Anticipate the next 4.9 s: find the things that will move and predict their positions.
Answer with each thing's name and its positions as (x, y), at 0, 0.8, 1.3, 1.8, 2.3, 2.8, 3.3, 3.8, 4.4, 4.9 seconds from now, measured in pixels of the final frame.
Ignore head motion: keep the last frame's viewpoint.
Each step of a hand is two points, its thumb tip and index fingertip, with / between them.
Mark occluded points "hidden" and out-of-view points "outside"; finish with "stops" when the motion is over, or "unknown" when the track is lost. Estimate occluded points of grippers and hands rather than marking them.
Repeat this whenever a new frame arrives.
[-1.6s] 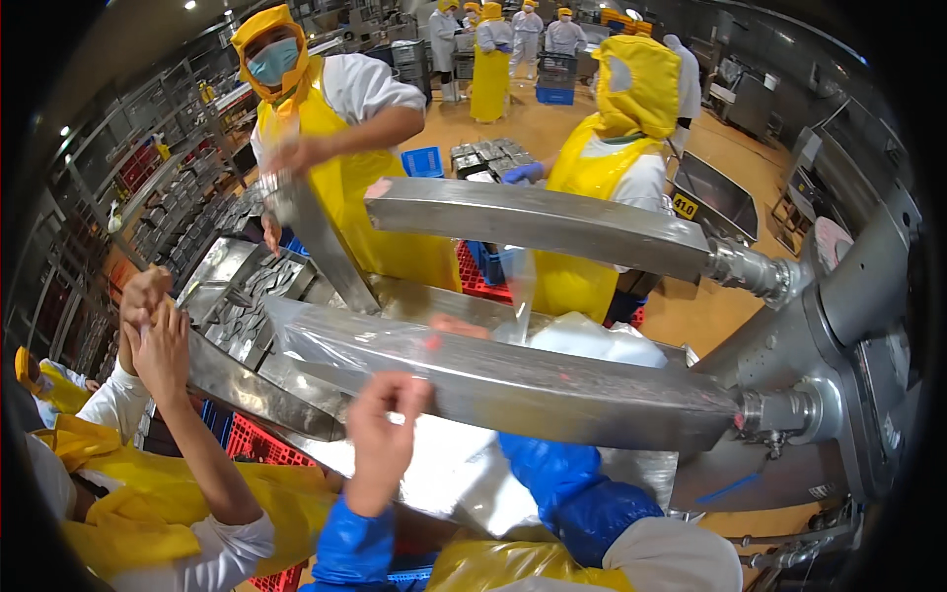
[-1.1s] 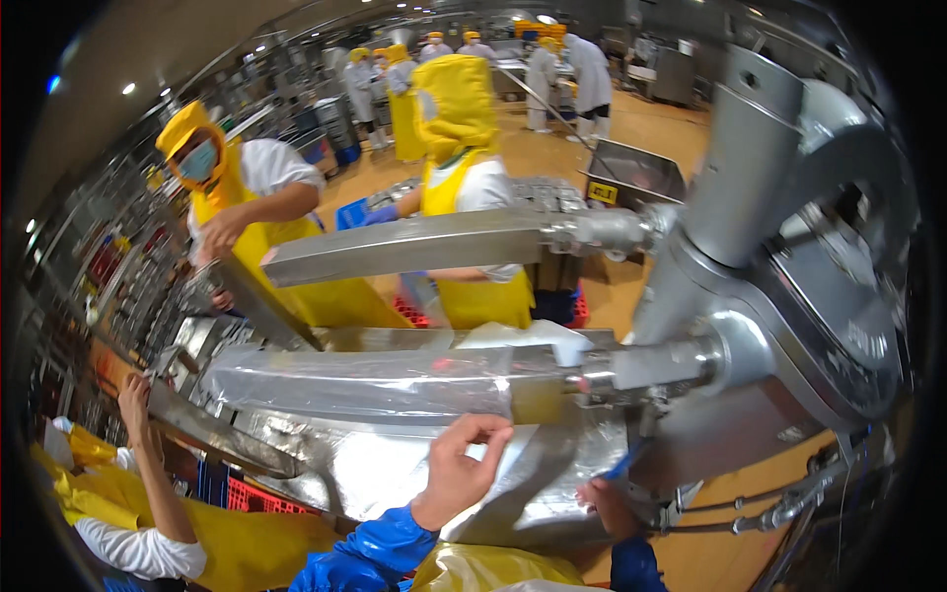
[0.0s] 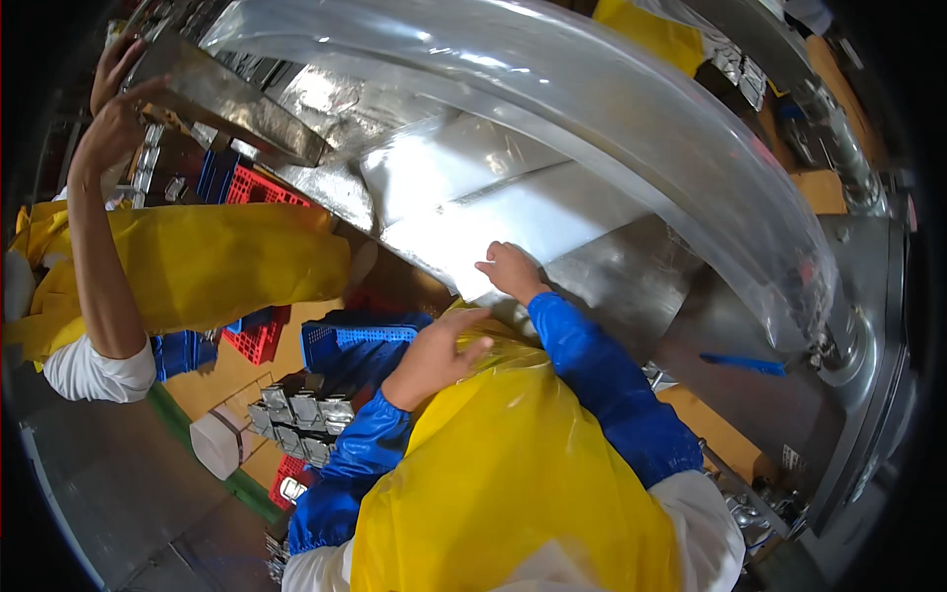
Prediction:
clear plastic bag: (503, 222) (540, 246) (601, 259) (631, 244) (590, 281) (606, 262) (608, 273) (623, 257) (632, 275) (600, 303)
left hand: (488, 343)/(485, 313) (507, 268)/(504, 267) (564, 275)/(561, 266) (588, 321)/(587, 309) (556, 295)/(553, 293) (582, 308)/(564, 312) (586, 288)/(577, 280) (603, 276)/(592, 268) (622, 296)/(611, 287) (588, 317)/(576, 314)
right hand: (482, 263)/(492, 259) (537, 308)/(545, 296) (615, 320)/(626, 321) (625, 328)/(628, 315) (634, 318)/(645, 314) (648, 315)/(642, 315) (690, 326)/(688, 311) (790, 347)/(772, 328) (780, 344)/(766, 336) (783, 348)/(774, 323)

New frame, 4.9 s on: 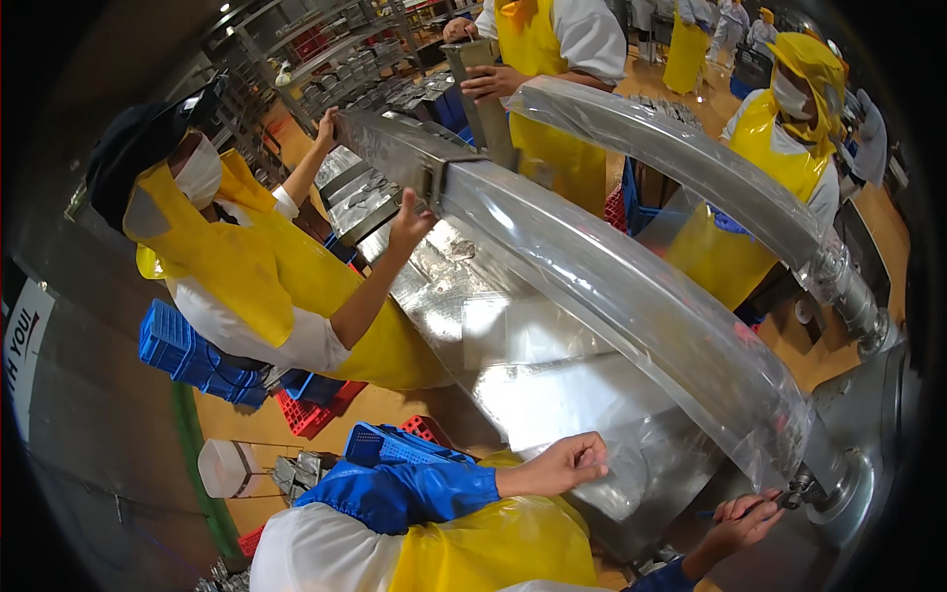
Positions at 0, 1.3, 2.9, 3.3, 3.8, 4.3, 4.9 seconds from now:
clear plastic bag: (624, 471) (684, 466) (698, 466) (700, 465) (700, 464) (699, 481) (688, 459)
blue valve lever: (743, 511) (740, 517) (737, 513) (739, 513) (738, 512) (742, 511) (721, 494)
left hand: (606, 472)/(597, 468) (691, 464)/(693, 416) (691, 460)/(689, 418) (692, 460)/(690, 413) (691, 461)/(689, 415) (697, 476)/(701, 436) (686, 464)/(682, 436)
right hand: (779, 502)/(775, 483) (755, 500)/(757, 495) (750, 498)/(752, 493) (751, 499)/(752, 494) (748, 499)/(751, 495) (740, 502)/(747, 495) (753, 486)/(749, 482)

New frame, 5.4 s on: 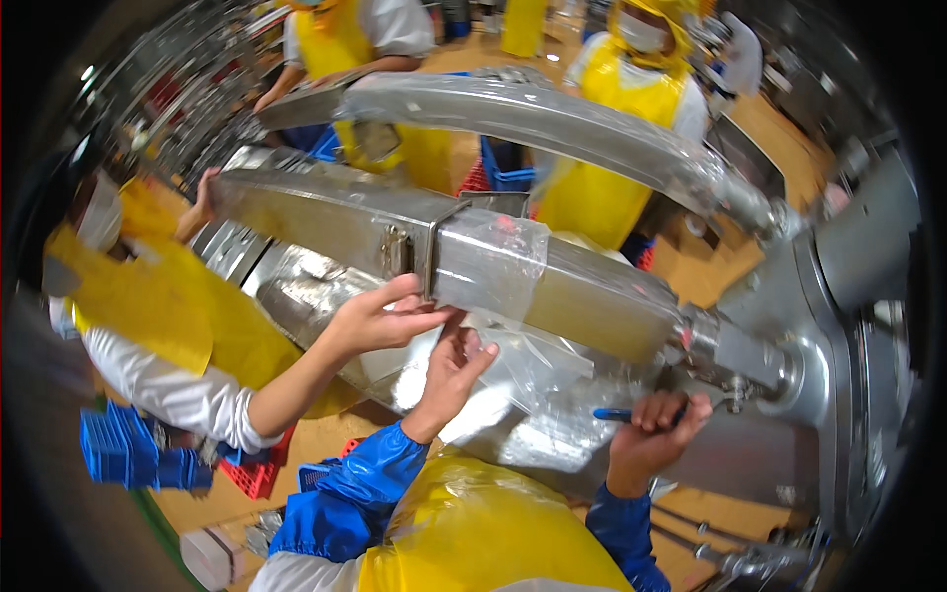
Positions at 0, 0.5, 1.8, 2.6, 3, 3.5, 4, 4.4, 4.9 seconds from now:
clear plastic bag: (525, 370) (542, 390) (521, 409) (371, 315) (337, 202) (441, 248) (440, 238) (466, 237) (502, 239)
blue valve lever: (633, 416) (651, 411) (673, 435) stops
left hand: (497, 350)/(480, 312) (508, 391)/(497, 354) (499, 405)/(497, 383) (299, 263)/(304, 266) (274, 183)/(279, 193) (523, 353)/(548, 300) (561, 297)/(580, 267) (589, 308)/(616, 279) (593, 339)/(646, 294)
right hand: (708, 409)/(692, 398) (711, 397)/(698, 387) (520, 434)/(530, 416) (382, 257)/(379, 259) (331, 166)/(325, 175) (567, 257)/(559, 271) (589, 438)/(587, 439) (625, 394)/(622, 400) (524, 387)/(526, 387)

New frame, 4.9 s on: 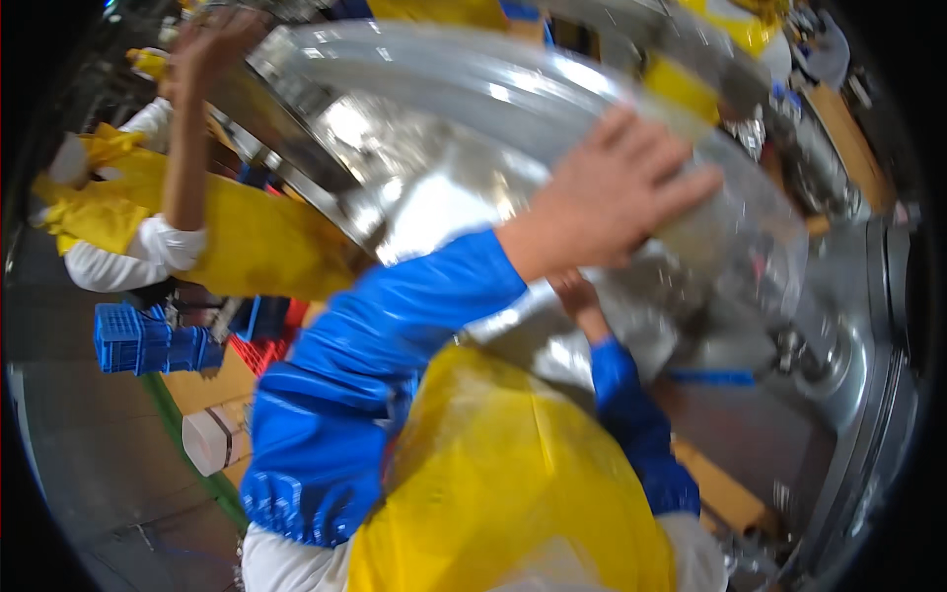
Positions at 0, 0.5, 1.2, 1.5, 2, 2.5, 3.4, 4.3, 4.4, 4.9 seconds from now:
clear plastic bag: (555, 111) (513, 100) (537, 100) stops
clear plastic bag: hidden hidden (595, 265) (578, 243) (591, 274) (547, 300) (558, 303) (605, 292) (610, 279) (591, 290)
left hand: (647, 228)/(720, 186) (665, 258)/(702, 159) (548, 346)/(572, 304) (510, 246)/(489, 254) (544, 288)/(533, 289) (508, 315)/(499, 301) (525, 310)/(525, 303) (570, 269)/(566, 273) (576, 299)/(569, 305) (548, 303)/(547, 293)
right hand: (550, 283)/(552, 285) (484, 277)/(489, 277) (559, 275)/(562, 272) (572, 281)/(576, 278) (558, 332)/(579, 307) (562, 323)/(567, 321) (560, 343)/(579, 324) (607, 338)/(617, 330) (627, 332)/(632, 327) (609, 320)/(615, 309)

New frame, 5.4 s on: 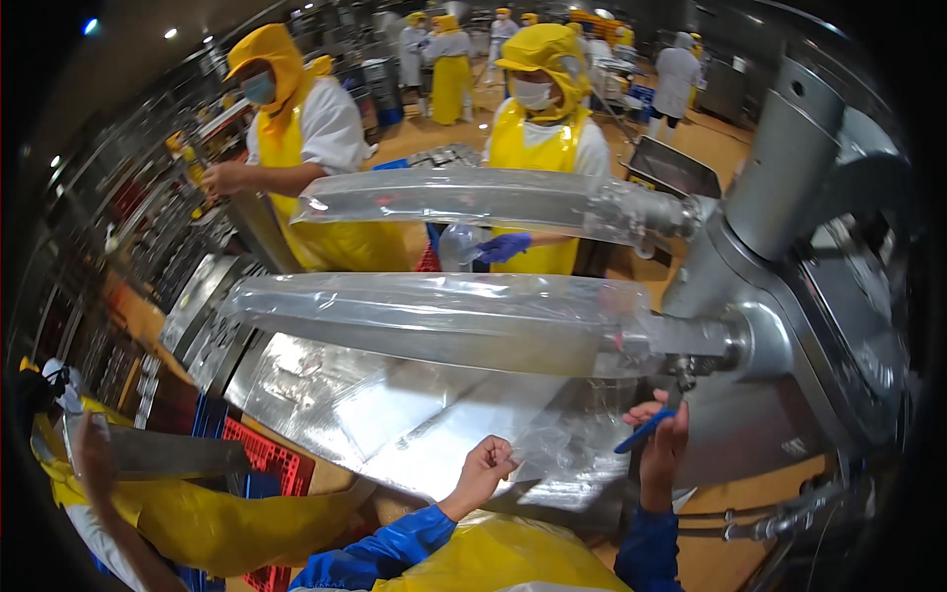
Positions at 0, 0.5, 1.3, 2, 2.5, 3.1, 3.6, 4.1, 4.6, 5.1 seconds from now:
clear plastic bag: (555, 451) (534, 449) (524, 442) (538, 414) (564, 416) (591, 423) (573, 423) (518, 420) (523, 429) (527, 435)
blue valve lever: (645, 431) (644, 431) (651, 433) (655, 434) (654, 434) (652, 430) (631, 431) (600, 425) (597, 422) (666, 429)
left hand: (517, 460)/(510, 456) (507, 465)/(496, 458) (488, 446)/(482, 418) (512, 423)/(484, 380) (552, 430)/(531, 375) (589, 430)/(573, 386) (577, 427)/(562, 396) (496, 403)/(483, 387) (479, 436)/(464, 404) (477, 448)/(464, 415)
right hand: (674, 418)/(661, 392) (641, 402)/(649, 395) (651, 405)/(653, 404) (657, 403)/(659, 402) (659, 407)/(659, 406) (655, 406)/(657, 403) (654, 406)/(646, 404) (667, 405)/(649, 398) (676, 390)/(657, 383) (675, 399)/(674, 398)

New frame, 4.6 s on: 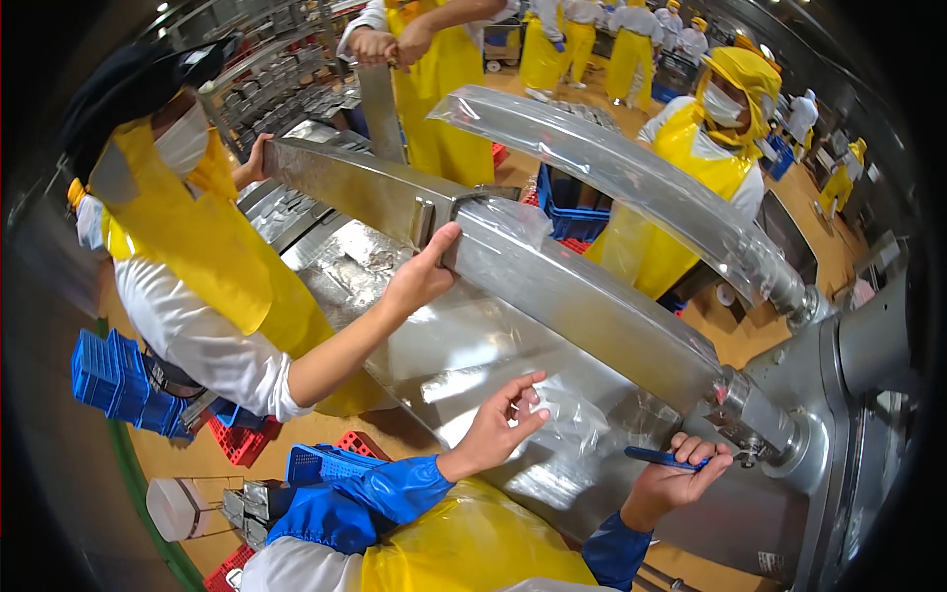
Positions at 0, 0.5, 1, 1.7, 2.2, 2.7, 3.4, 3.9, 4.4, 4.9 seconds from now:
clear plastic bag: (570, 419) (571, 427) (594, 443) (513, 410) (387, 252) (445, 241) (551, 287) (557, 276) (565, 292) (565, 292)
blue valve lever: (666, 459) (702, 489) (690, 483) stops
left hand: (546, 417)/(544, 379) (539, 428)/(540, 390) (568, 451)/(573, 414) (483, 419)/(485, 425) (336, 197)/(338, 205) (538, 299)/(536, 284) (634, 371)/(671, 326) (643, 366)/(681, 322) (523, 483)/(532, 466) (452, 458)/(452, 440)
right hand: (732, 460)/(721, 445) (717, 463)/(716, 461) (724, 459)/(715, 447) (531, 387)/(529, 389) (421, 196)/(403, 195) (588, 250)/(575, 238) (585, 446)/(575, 453) (546, 441)/(545, 441) (520, 434)/(527, 437) (479, 429)/(487, 429)

